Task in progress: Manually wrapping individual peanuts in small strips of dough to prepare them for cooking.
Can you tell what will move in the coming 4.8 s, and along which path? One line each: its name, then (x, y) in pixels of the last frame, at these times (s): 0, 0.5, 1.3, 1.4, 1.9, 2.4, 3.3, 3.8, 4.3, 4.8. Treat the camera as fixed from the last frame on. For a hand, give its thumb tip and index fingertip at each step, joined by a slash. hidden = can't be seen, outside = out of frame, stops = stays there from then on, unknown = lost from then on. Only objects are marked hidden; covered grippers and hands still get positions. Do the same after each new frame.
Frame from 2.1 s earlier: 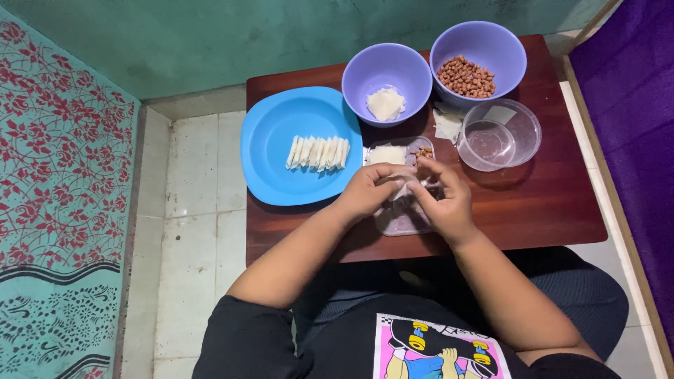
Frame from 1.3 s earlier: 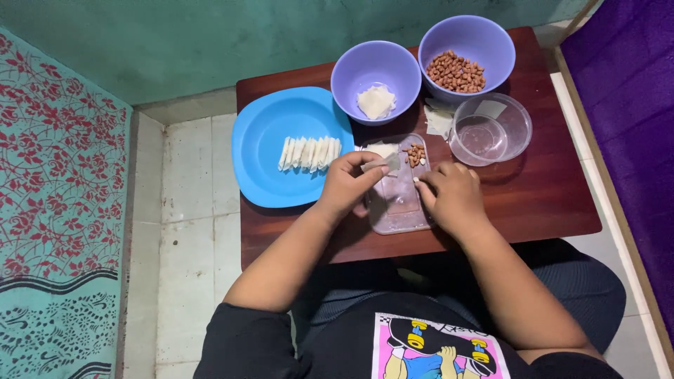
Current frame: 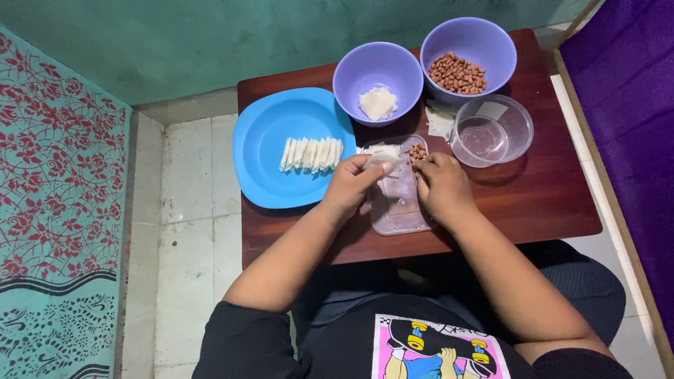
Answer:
thin white dough wrapper: (386, 164) (387, 162) (395, 171) (394, 171) (395, 172) (395, 176) (395, 177) (397, 184) (393, 183) (399, 182)
left hand: (387, 168)/(386, 163) (384, 167)/(383, 161) (397, 188)/(399, 168) (396, 190)/(398, 168) (396, 194)/(398, 169) (399, 195)/(399, 170) (396, 187)/(401, 158) (403, 198)/(406, 165) (398, 191)/(407, 166) (395, 185)/(399, 153)
right hand: (419, 175)/(415, 170) (420, 168)/(417, 165) (407, 191)/(399, 186) (402, 193)/(399, 186) (405, 189)/(400, 187) (402, 188)/(408, 186) (401, 191)/(403, 189) (405, 189)/(416, 186) (401, 192)/(405, 187) (404, 188)/(408, 178)

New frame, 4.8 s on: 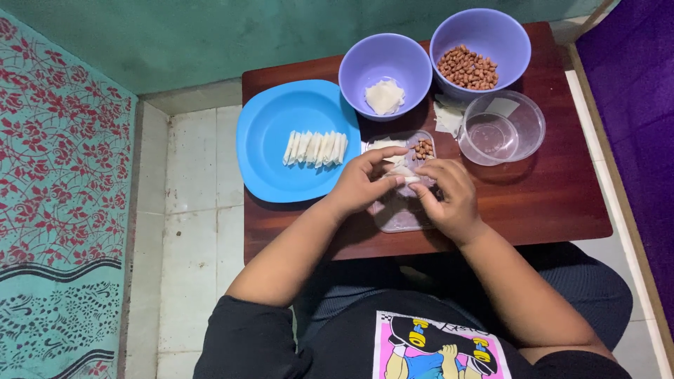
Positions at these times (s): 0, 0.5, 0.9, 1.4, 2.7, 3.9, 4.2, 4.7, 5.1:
thin white dough wrapper: (404, 176) (404, 174) (405, 174) (401, 175) (405, 173) (405, 162) (406, 161) (403, 159) (403, 156)
left hand: (401, 179)/(405, 146) (399, 177)/(403, 146) (396, 180)/(402, 153) (400, 183)/(410, 155) (405, 179)/(398, 139) (398, 161)/(401, 159) stops
right hand: (410, 182)/(414, 173) (407, 189)/(419, 176) (421, 178)/(422, 177) (403, 189)/(407, 183) (410, 182)/(410, 175) (479, 148)/(483, 146) (465, 125)/(480, 128) (412, 197)/(413, 155) (401, 207)/(417, 158)

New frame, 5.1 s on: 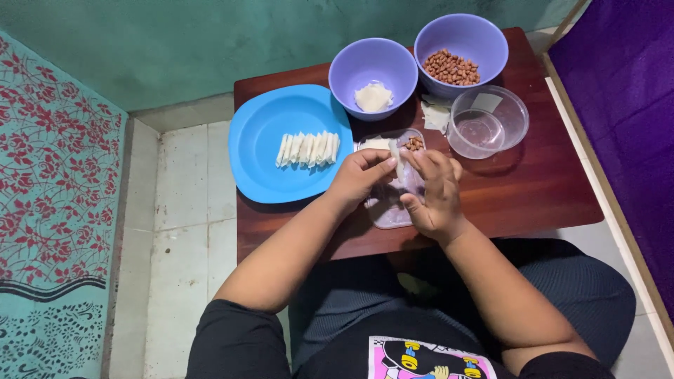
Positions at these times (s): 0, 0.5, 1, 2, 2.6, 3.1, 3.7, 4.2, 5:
thin white dough wrapper: (397, 158) (396, 159) (398, 158) (400, 162) (398, 158) (396, 161) (411, 167) (408, 167) (394, 153)
left hand: (393, 160)/(395, 159) (391, 160)/(394, 158) (392, 160)/(394, 157) (395, 160)/(398, 156) (402, 169)/(402, 159) (402, 173)/(400, 161) (401, 176)/(402, 168) (403, 176)/(402, 167) (389, 163)/(386, 155)
right hand: (398, 202)/(410, 154) (397, 203)/(410, 155) (453, 135)/(470, 111) (399, 178)/(407, 167) (405, 168)/(408, 166) (406, 169)/(409, 171) (411, 168)/(420, 166) (413, 166)/(415, 169) (406, 174)/(408, 164)

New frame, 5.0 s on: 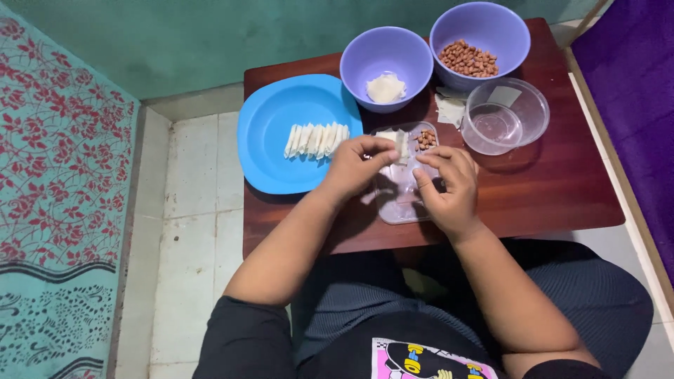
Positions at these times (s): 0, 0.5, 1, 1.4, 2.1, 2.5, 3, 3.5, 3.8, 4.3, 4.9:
thin white dough wrapper: (401, 146) (302, 139) (305, 136) (299, 139) (289, 142) stops
thin white dough wrapper: hidden hidden hidden hidden (393, 145) (405, 166) (430, 167) (425, 170) (430, 172) (420, 177) (410, 155)
thin white dough wrapper: hidden hidden hidden hidden hidden (404, 172) (422, 186) (408, 168) (396, 150) (393, 141) (393, 141)
left hand: (395, 157)/(393, 148) (299, 146)/(299, 143) (302, 144)/(304, 142) (310, 118)/(306, 112) (385, 160)/(387, 153) (395, 151)/(399, 149) (410, 188)/(412, 171) (399, 168)/(400, 158) (386, 158)/(389, 144) (413, 181)/(414, 161) (401, 162)/(404, 153)
right hand: (412, 168)/(415, 158) (407, 173)/(411, 162) (407, 175)/(410, 165) (408, 172)/(412, 162) (410, 174)/(416, 162) (412, 172)/(419, 147) (444, 161)/(446, 161) (441, 172)/(444, 171) (443, 170)/(445, 168) (428, 187)/(428, 183) (436, 161)/(438, 154)

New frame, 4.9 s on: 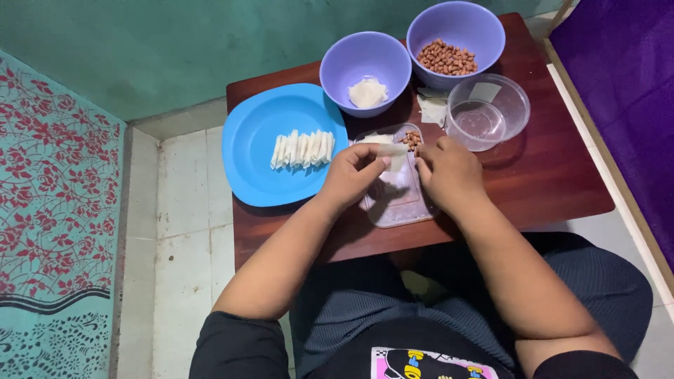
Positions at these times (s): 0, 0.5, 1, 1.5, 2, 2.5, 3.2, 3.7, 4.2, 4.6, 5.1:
left hand: (385, 164)/(387, 155) (387, 165)/(388, 159) (393, 176)/(393, 169) (393, 173)/(394, 169) (393, 170)/(398, 165) (394, 175)/(396, 166) stops
right hand: (420, 161)/(421, 154) (413, 165)/(415, 161) (411, 168)/(416, 161) (412, 177)/(419, 170) (409, 174)/(412, 166) (406, 176)/(404, 170) (405, 177)/(402, 172) (398, 183)/(398, 176) (400, 181)/(400, 176) stops

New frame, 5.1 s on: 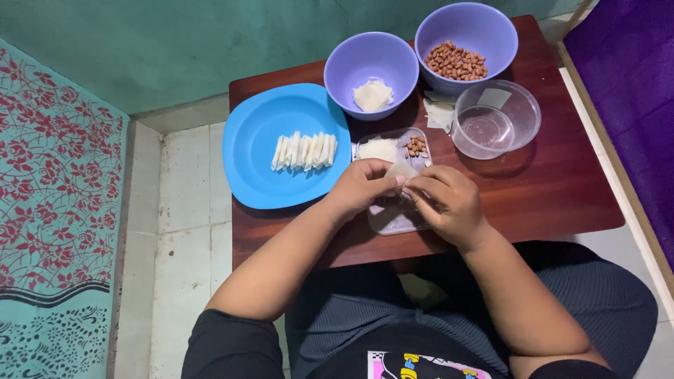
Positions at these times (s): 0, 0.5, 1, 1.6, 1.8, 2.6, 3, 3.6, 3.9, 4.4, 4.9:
thin white dough wrapper: (400, 174) (400, 174) (399, 173) (412, 183) (413, 185) (406, 183) (406, 177) (405, 177) stops
left hand: (400, 182)/(403, 176) (401, 184)/(403, 176) (397, 187)/(402, 175) (409, 199)/(410, 185) (407, 197)/(407, 185) (407, 191)/(408, 182) (405, 186)/(405, 179) (397, 177)/(401, 174) (396, 178)/(400, 178) (395, 176)/(400, 171) (393, 172)/(398, 169)
right hand: (408, 183)/(408, 183) (409, 184)/(408, 182) (409, 186)/(408, 183) (412, 183)/(418, 172) (409, 182)/(418, 172) (413, 182)/(417, 179) (414, 183)/(414, 178) (453, 144)/(476, 111) (451, 142)/(477, 113) (409, 197)/(423, 148) (402, 202)/(412, 160)

